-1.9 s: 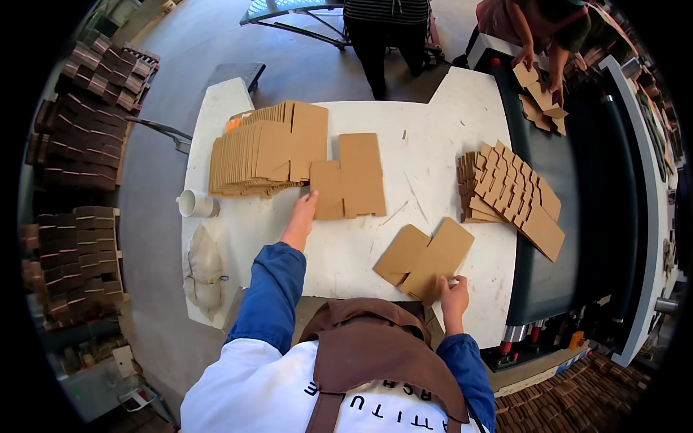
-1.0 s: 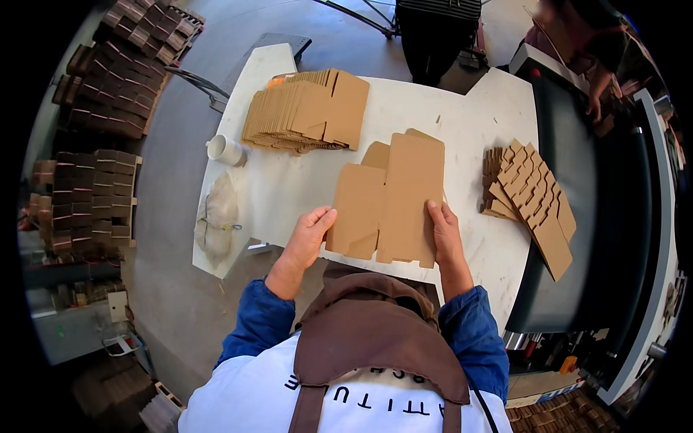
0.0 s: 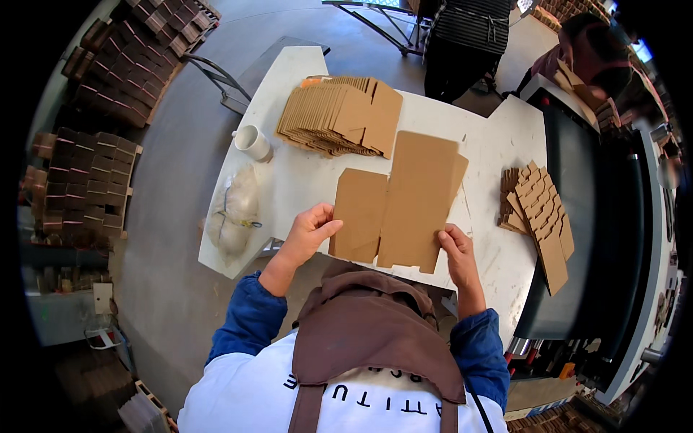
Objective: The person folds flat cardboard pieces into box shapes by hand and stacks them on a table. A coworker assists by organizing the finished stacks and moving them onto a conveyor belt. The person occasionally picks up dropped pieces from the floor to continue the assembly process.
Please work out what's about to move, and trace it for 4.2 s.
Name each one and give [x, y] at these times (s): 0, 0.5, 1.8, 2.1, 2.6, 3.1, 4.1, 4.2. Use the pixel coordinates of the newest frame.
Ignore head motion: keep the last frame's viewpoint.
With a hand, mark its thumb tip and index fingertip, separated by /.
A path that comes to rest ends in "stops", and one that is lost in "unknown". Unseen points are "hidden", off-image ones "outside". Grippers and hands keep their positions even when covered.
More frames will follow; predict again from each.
flat cardboard box blank: [396, 206] [339, 193] [328, 196] [334, 201] [364, 196] [355, 195] [317, 183] [308, 178]
left hand: [339, 222]/[342, 217] [290, 199]/[298, 195] [311, 153]/[319, 168] [320, 157]/[325, 174] [267, 151]/[260, 148] [267, 158]/[264, 155] [277, 166]/[285, 171] [285, 189]/[291, 187]
right hand: [441, 232]/[431, 230] [386, 206]/[377, 208] [354, 204]/[353, 200] [360, 211]/[353, 214] [390, 213]/[388, 209] [379, 211]/[377, 210] [337, 192]/[335, 193] [335, 192]/[335, 192]

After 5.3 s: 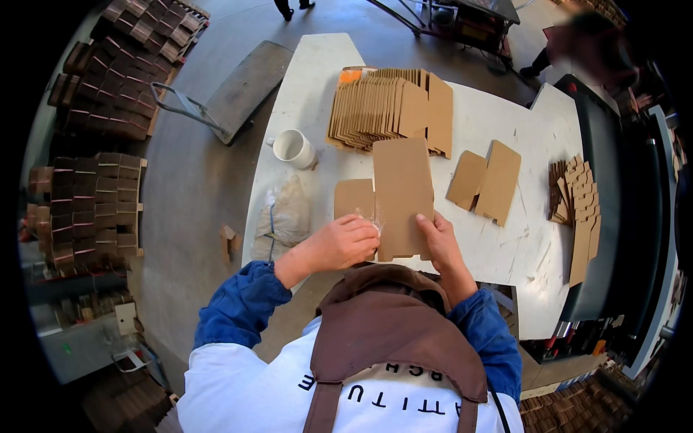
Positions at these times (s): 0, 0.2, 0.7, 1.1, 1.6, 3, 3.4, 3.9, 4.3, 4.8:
flat cardboard box blank: [391, 202] [396, 200] [414, 190] [414, 191] [399, 186] [424, 200] [421, 212] [423, 204] [464, 193] [471, 183]
left hand: [365, 249]/[376, 236] [366, 248]/[378, 236] [313, 158]/[302, 146] [315, 155]/[304, 157] [320, 158]/[325, 166] [383, 235]/[400, 228] [394, 225]/[404, 212] [377, 216]/[377, 204] [418, 213]/[416, 204] [446, 183]/[437, 177]
right hand: [419, 215]/[412, 211] [423, 213]/[416, 209] [442, 206]/[436, 201] [441, 208]/[435, 203] [429, 198]/[423, 193] [437, 220]/[429, 218] [445, 225]/[437, 220] [449, 237]/[449, 233] [483, 216]/[484, 207] [498, 201]/[505, 200]

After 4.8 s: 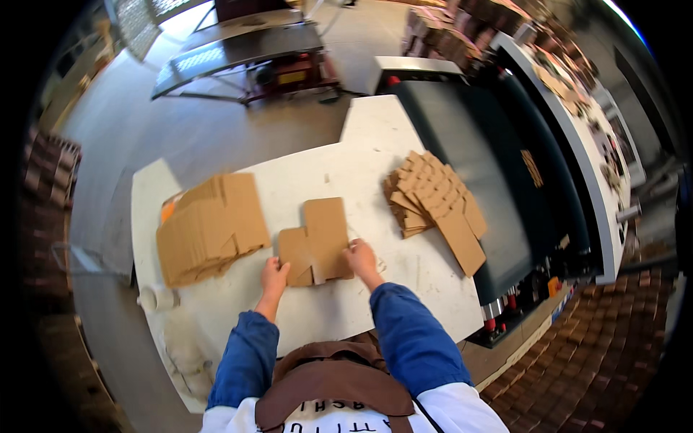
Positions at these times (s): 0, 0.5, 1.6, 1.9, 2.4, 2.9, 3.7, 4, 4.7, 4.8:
flat cardboard box blank: [316, 247] [257, 225] [263, 217] [263, 217] [263, 217] [263, 217] [263, 217] [263, 217] hidden hidden
bundle of folded cardboard blanks: [433, 200] [433, 200] [446, 207] [447, 219] [445, 234] [420, 292] [433, 265] [403, 238] [232, 235] [234, 237]
left hand: [290, 263]/[282, 260] [230, 239]/[227, 238] [388, 169]/[380, 168] [409, 202]/[403, 196] [419, 232]/[414, 237] [420, 304]/[405, 275] [438, 281]/[414, 258] [410, 244]/[394, 229] [231, 248]/[202, 241] [236, 258]/[207, 254]
right hand: [349, 250]/[358, 242] [426, 241]/[417, 243] [462, 232]/[480, 226] [449, 233]/[464, 225] [450, 246]/[461, 238] [428, 290]/[430, 276] [448, 276]/[435, 269] [423, 232]/[411, 226] [262, 222]/[267, 211] [267, 223]/[272, 210]

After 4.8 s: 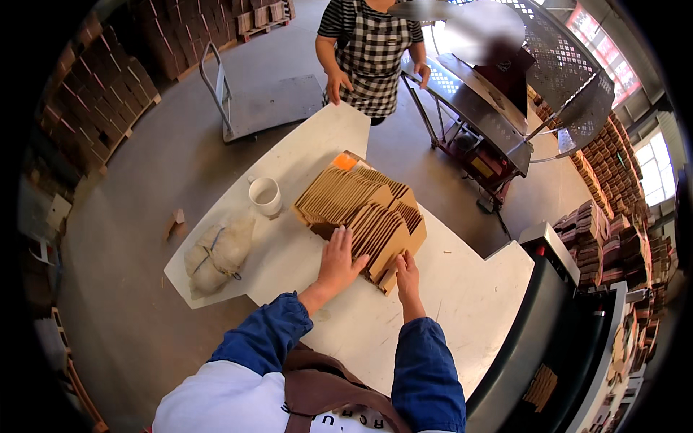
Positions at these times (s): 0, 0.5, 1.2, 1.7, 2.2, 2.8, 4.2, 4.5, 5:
flat cardboard box blank: hidden hidden [231, 263] [231, 263] [231, 263] [231, 263] [145, 268] [136, 274] [193, 312]
left hand: [366, 255]/[351, 227] [277, 324]/[267, 302] [181, 358]/[172, 347] [156, 328]/[151, 320] [176, 315]/[171, 305] [165, 309]/[162, 302] [132, 278]/[139, 281] [129, 281]/[137, 277] [174, 301]/[185, 295]
right hand: [399, 255]/[406, 249] [400, 260]/[415, 244] [205, 331]/[207, 324] [162, 309]/[166, 312] [201, 281]/[200, 284] [237, 270]/[236, 271] [148, 274]/[152, 279] [136, 283]/[145, 282] [204, 342]/[212, 336]

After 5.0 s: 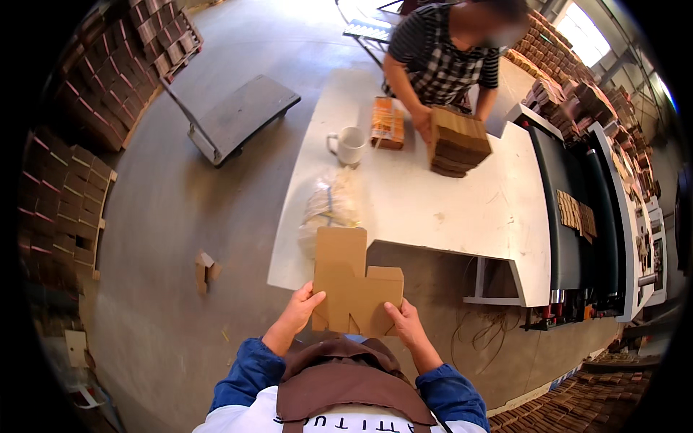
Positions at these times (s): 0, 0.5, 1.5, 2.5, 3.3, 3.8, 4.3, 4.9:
flat cardboard box blank: [353, 286] [393, 221] [501, 195] [389, 198] stops
bundle of folded cardboard blanks: [575, 215] [575, 215] [575, 215] [575, 215] [576, 205] [573, 209] [561, 202] [536, 208]
left hand: [322, 294]/[327, 282] [371, 224]/[376, 214] [488, 207]/[481, 193] [460, 215]/[456, 202] [536, 194]/[531, 196] [558, 203]/[553, 204] [528, 212]/[525, 211] [526, 250]/[519, 226]
right hand: [385, 303]/[382, 297] [426, 241]/[420, 240] [521, 204]/[515, 201] [519, 214]/[513, 214] [576, 226]/[572, 225] [578, 228]/[578, 232] [547, 218]/[552, 211] [542, 225]/[530, 222]

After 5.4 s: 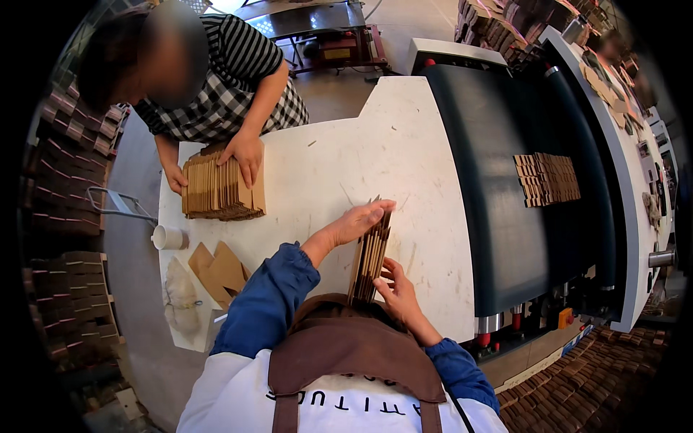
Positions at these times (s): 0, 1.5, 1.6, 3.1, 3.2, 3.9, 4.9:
bundle of folded cardboard blanks: [370, 254] [300, 189] [300, 188] [305, 180] [316, 182] [322, 188] [327, 198]
left hand: [382, 217]/[390, 207] [327, 227]/[331, 211] [324, 225]/[328, 213] [341, 186]/[342, 178] [356, 190]/[358, 177] [354, 194]/[356, 172] [394, 270]/[399, 238]
right hand: [376, 281]/[385, 259] [362, 198]/[370, 190] [344, 191]/[349, 182] [393, 234]/[405, 219] [402, 254]/[417, 240] [393, 257]/[408, 245] [435, 293]/[446, 278]

